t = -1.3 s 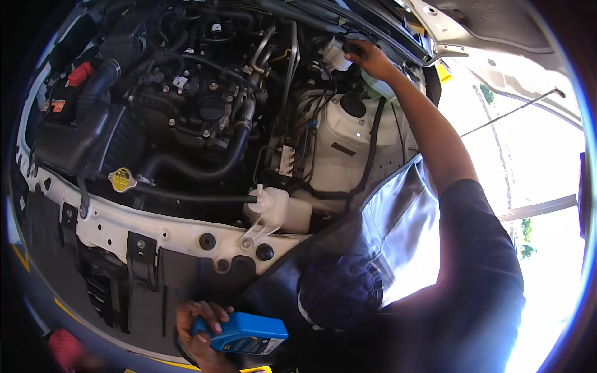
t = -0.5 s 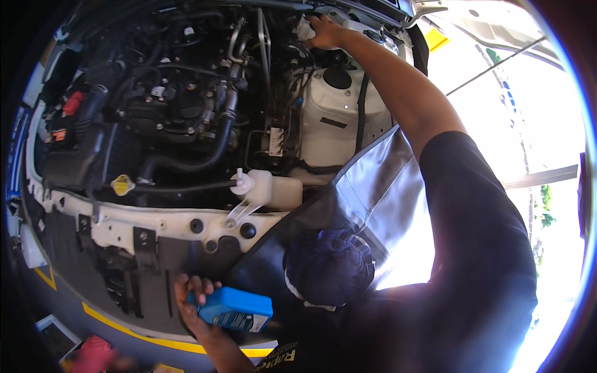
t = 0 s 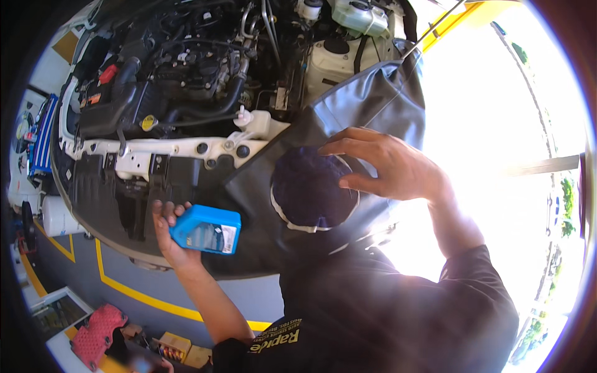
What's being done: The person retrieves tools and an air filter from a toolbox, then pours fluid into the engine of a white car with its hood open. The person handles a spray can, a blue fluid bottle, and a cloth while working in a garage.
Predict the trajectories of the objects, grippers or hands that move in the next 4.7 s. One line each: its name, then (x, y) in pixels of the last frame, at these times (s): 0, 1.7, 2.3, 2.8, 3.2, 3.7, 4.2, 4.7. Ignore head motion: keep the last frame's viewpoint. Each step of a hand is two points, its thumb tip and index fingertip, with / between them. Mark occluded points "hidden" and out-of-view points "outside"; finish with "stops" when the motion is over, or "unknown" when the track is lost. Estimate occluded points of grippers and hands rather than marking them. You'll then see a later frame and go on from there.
blue fluid bottle: (205, 229) (117, 322) (53, 291) (32, 241) (37, 215) (38, 192) (32, 175) (25, 187)
round dark blue cloth: (313, 189) hidden hidden hidden hidden (47, 110) (42, 118) (42, 118)
black fender cover: (326, 159) (123, 362) (37, 285) (23, 220) (29, 193) (32, 165) (28, 168) (27, 178)
left hand: (157, 224)/(160, 205) (117, 345)/(80, 305) (45, 290)/(31, 269) (28, 238)/(25, 236) (31, 211)/(30, 209) (33, 185)/(32, 186) (26, 169)/(25, 171) unknown
right hand: (347, 183)/(330, 150) outside unknown

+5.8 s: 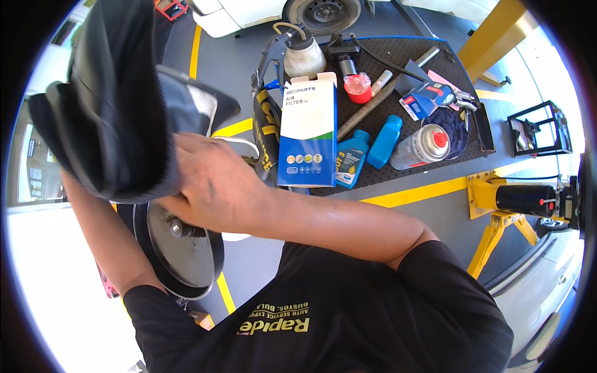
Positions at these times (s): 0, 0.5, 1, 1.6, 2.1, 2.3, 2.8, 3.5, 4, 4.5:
blue fluid bottle: (209, 175) (211, 146) (217, 127) (215, 133) (198, 154) (276, 126) (387, 104) stops
black fender cover: (117, 103) (253, 130) (268, 119) (258, 131) (272, 114) stops
red and silver spray can: (421, 147) (421, 147) (421, 147) (421, 147) (421, 147) (421, 147) (421, 147) (416, 129) (433, 130) (462, 119)
left hand: (116, 104)/(118, 92) (240, 125)/(241, 126) (256, 107)/(249, 107) (249, 110)/(250, 106) (238, 123)/(241, 118) (308, 76)/(305, 74) (340, 92)/(331, 80) (335, 182)/(347, 157) (337, 202)/(338, 183) (316, 235)/(314, 229)
right hand: (172, 196)/(163, 161) (238, 180)/(250, 172) (240, 141)/(263, 111) (254, 99)/(280, 110) (257, 189)/(262, 172) (399, 240)/(384, 229) (417, 193)/(424, 161) (394, 155)/(416, 123) (419, 156)/(445, 127) (447, 122)/(459, 91)

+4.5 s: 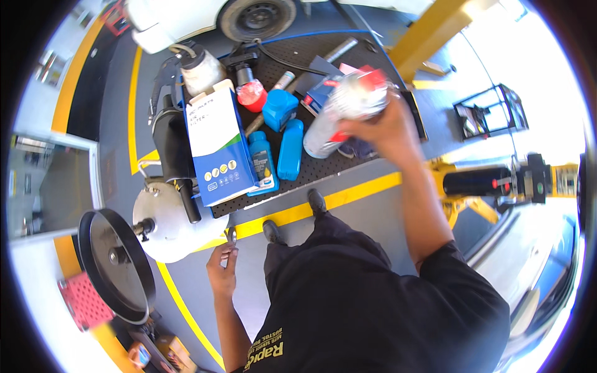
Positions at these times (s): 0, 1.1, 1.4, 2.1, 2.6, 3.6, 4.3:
red and silver spray can: (343, 112) (300, 29) stops
left hand: (234, 252)/(232, 246) (283, 289)/(278, 284) (269, 309)/(265, 305) (240, 362)/(239, 360) outside/(246, 372) outside (186, 355)/(191, 350)
right hand: (341, 117)/(361, 79) (309, 23)/(317, 5) (404, 47)/(404, 40) (237, 278)/(236, 267) (190, 347)/(191, 341) (132, 345)/(125, 344) (149, 348)/(146, 346)

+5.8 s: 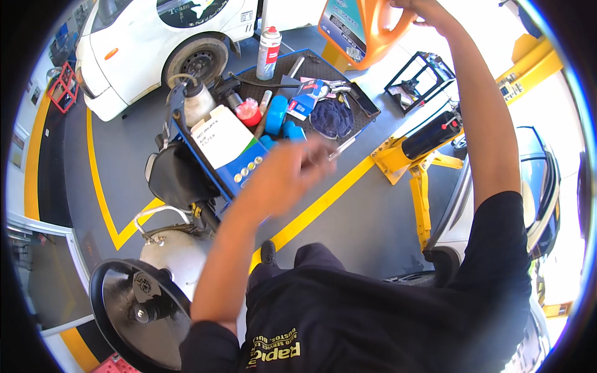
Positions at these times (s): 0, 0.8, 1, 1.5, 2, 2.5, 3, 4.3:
orange oil jug: (359, 30) (356, 9) (342, 16) (329, 43) (334, 56) (338, 69) stops
long metal pipe: (290, 78) (277, 109) (277, 116) (252, 135) (252, 135) hidden hidden hidden
left hand: (329, 169)/(328, 158) (301, 86)/(297, 84) (301, 74)/(298, 71) (293, 180)/(286, 172) (253, 266)/(254, 260) (283, 293)/(284, 288) (337, 304)/(339, 302) outside
right hand: (394, 2)/(402, 4) (349, 12)/(343, 4) (340, 19)/(324, 9) (326, 23)/(308, 12) (402, 162)/(398, 166) (400, 284)/(398, 278) (375, 371)/(375, 361) outside

